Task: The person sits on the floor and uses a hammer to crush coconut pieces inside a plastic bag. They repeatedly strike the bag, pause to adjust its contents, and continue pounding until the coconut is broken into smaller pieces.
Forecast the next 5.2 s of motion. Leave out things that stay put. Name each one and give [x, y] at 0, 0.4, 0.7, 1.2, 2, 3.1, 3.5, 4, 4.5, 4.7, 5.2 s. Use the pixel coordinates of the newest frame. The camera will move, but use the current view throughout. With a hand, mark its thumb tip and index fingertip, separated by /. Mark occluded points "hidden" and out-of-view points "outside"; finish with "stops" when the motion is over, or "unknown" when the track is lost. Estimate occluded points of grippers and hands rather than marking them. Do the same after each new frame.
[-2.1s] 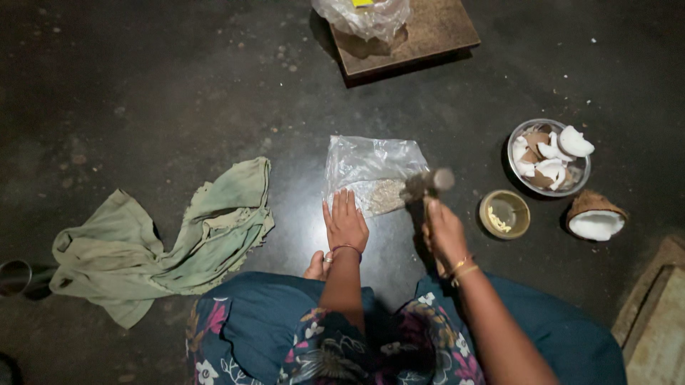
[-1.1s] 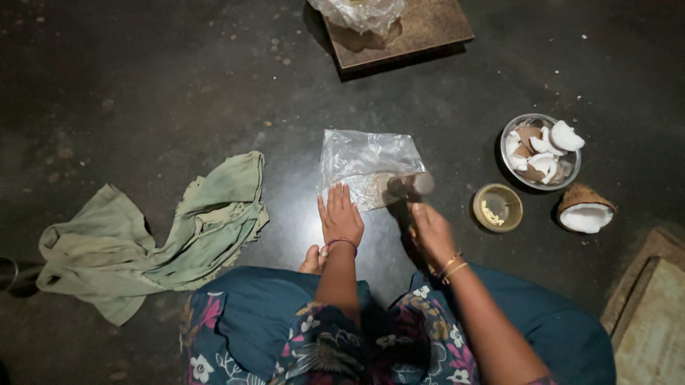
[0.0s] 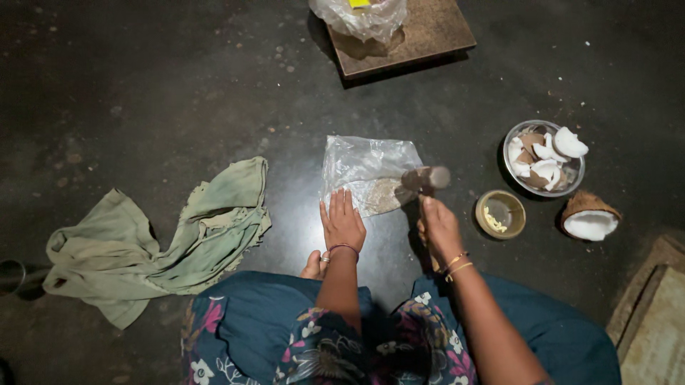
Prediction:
hammer with wooden handle: [426, 196] [414, 200] [405, 198] [404, 199] [390, 206] [456, 207] [458, 212] [457, 218] [451, 215] [444, 217] [445, 214]
small clear plastic bag with brown crushed bits: [372, 173] [374, 171] [373, 173] [375, 172] [376, 170] [372, 174] [380, 178] [400, 195] [404, 197] [402, 196] [381, 189]
left hand: [356, 211]/[347, 191] [356, 210]/[347, 190] [356, 211]/[347, 191] [358, 211]/[349, 190] [358, 208]/[348, 188] [334, 184]/[316, 175] [373, 187]/[366, 191] [416, 241]/[431, 224] [409, 260]/[436, 228] [408, 260]/[431, 225] [403, 228]/[396, 182]
right hand: [426, 199]/[416, 208] [414, 202]/[411, 219] [410, 195]/[403, 206] [404, 200]/[401, 215] [393, 208]/[384, 218] [456, 203]/[447, 220] [446, 212]/[461, 212] [443, 217]/[466, 197] [449, 220]/[462, 199] [435, 231]/[452, 209] [443, 229]/[455, 219]

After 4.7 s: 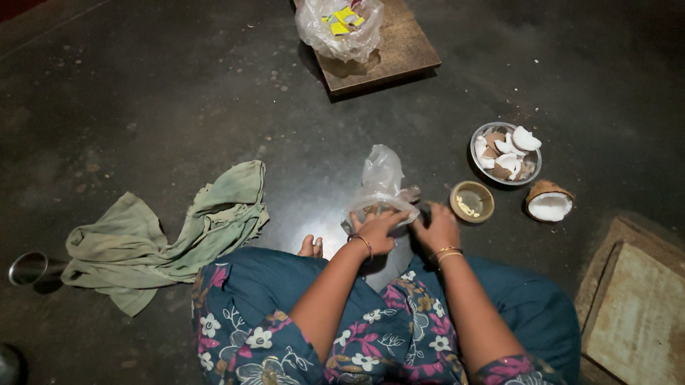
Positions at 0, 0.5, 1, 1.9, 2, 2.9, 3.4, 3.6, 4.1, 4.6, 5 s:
hammer with wooden handle: [421, 207] [423, 209] [437, 207] stops
small clear plastic bag with brown crushed bits: [382, 188] [364, 183] [380, 186] [370, 170] [369, 176] [377, 175] [369, 185] [369, 183] [370, 184] [370, 185] [362, 182]
left hand: [390, 245]/[409, 213] [385, 217]/[377, 176] [399, 231]/[404, 192] [354, 174]/[345, 145] [357, 181]/[345, 153] [369, 156]/[356, 142] [343, 148]/[338, 148] [338, 143]/[335, 142] [348, 145]/[345, 142] [352, 148]/[351, 145] [340, 147]/[323, 129]
right hand: [413, 220]/[427, 200] [423, 223]/[432, 214] [401, 206]/[416, 181] [397, 167]/[395, 161] [395, 167]/[393, 162] [349, 171]/[354, 140] [344, 179]/[340, 165] [343, 185]/[339, 173] [347, 190]/[342, 179] [343, 185]/[342, 178] [348, 195]/[351, 179]

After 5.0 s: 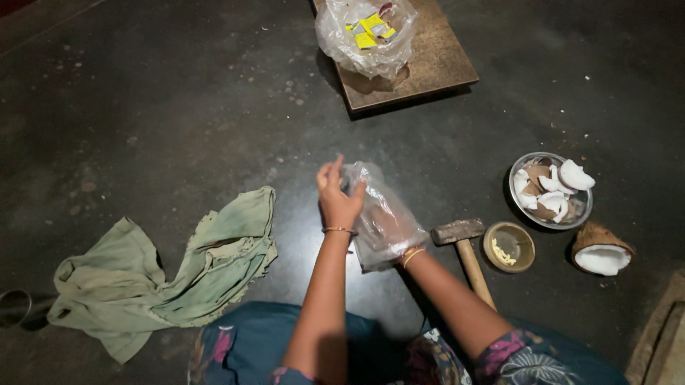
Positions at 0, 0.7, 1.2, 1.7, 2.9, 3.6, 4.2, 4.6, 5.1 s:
hammer with wooden handle: [468, 256] [468, 244] [464, 243] [455, 246] [456, 248] [393, 233] [391, 227] stops
small clear plastic bag with brown crushed bits: [383, 216] [383, 211] [385, 212] [382, 213] [382, 208] [380, 201] [375, 196] stops
left hand: [360, 180]/[341, 159] [377, 226]/[382, 218] [366, 219]/[374, 214] [362, 223]/[373, 202] [361, 225]/[375, 199] [361, 220]/[376, 197] [361, 221]/[371, 196] [362, 221]/[370, 196] [362, 217]/[365, 192]
right hand: [366, 227]/[369, 207] [421, 250]/[426, 236] [457, 257]/[475, 252] [462, 241]/[442, 252] [462, 241]/[465, 270] [391, 249]/[404, 255] [389, 234]/[400, 241] [391, 232]/[401, 241] [396, 229]/[405, 236]

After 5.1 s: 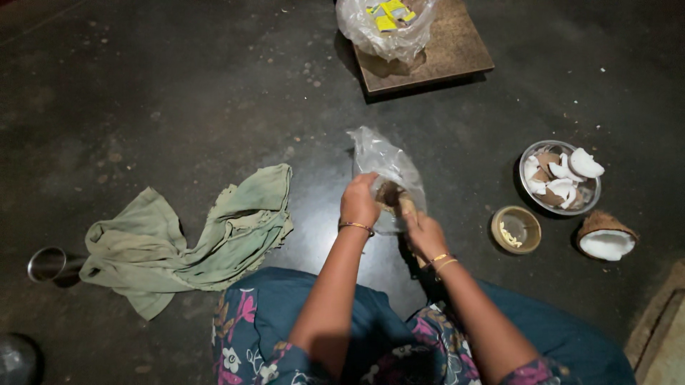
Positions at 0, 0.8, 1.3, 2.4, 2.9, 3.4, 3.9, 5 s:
hammer with wooden handle: [405, 207] [405, 212] [405, 216] [403, 212] [399, 212] [404, 208] [400, 206] [401, 222]
small clear plastic bag with brown crushed bits: [387, 176] [397, 174] [399, 177] [398, 178] [401, 178] [402, 178] [400, 178] [396, 186]
left hand: [374, 198]/[378, 174] [379, 191]/[390, 172] [377, 194]/[391, 181] [384, 215]/[372, 218] [374, 212]/[366, 215] [372, 213]/[363, 216] [376, 211]/[358, 211] [377, 201]/[371, 198]

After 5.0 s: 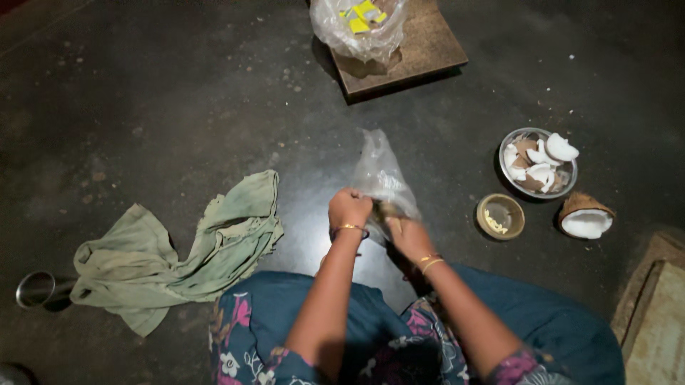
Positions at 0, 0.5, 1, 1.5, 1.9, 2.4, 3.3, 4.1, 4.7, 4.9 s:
small clear plastic bag with brown crushed bits: [383, 183] [384, 182] [384, 189] [390, 185] [391, 184] [389, 187] [389, 190] stops
left hand: [365, 198]/[359, 197] [365, 197]/[361, 195] [364, 202]/[359, 205] [363, 201]/[358, 202] [368, 200]/[364, 199] [373, 200]/[367, 199] [370, 205]/[364, 205] [376, 209]/[368, 207] stops
right hand: [389, 217]/[397, 225] [389, 215]/[393, 224] [396, 222]/[401, 232] [401, 211]/[402, 225] [405, 208]/[404, 223] [406, 217]/[409, 228] [406, 213]/[404, 230] [401, 217]/[400, 225] [407, 214]/[403, 220] [403, 221]/[407, 229]

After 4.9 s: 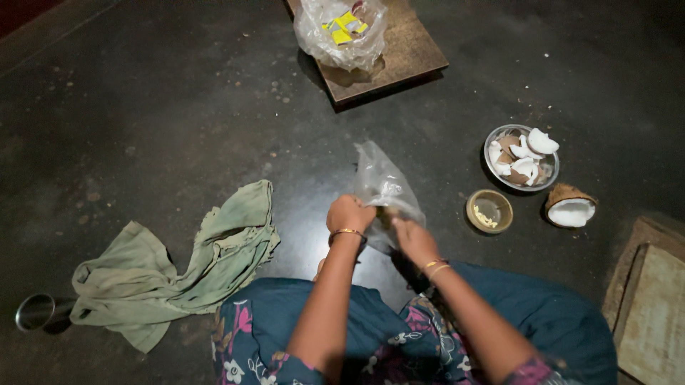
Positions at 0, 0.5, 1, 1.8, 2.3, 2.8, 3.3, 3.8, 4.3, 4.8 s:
hammer with wooden handle: [394, 217] [403, 214] [392, 213] [386, 211] [391, 214] [393, 216] [395, 217] [394, 220] [393, 217] [401, 239]
left hand: [369, 209]/[362, 208] [370, 226]/[351, 209] [365, 220]/[352, 201] [364, 221]/[348, 201] [367, 221]/[351, 202] [367, 223]/[350, 206] [366, 225]/[352, 207] [371, 227]/[352, 211] [382, 216]/[366, 203] [411, 209]/[381, 165]
right hand: [396, 220]/[401, 227] [404, 207]/[402, 222] [396, 218]/[397, 238] [389, 214]/[393, 223] [391, 215]/[396, 234] [392, 215]/[394, 232] [391, 212]/[398, 231] [391, 213]/[395, 228] [395, 223]/[397, 229] [395, 227]/[390, 227]

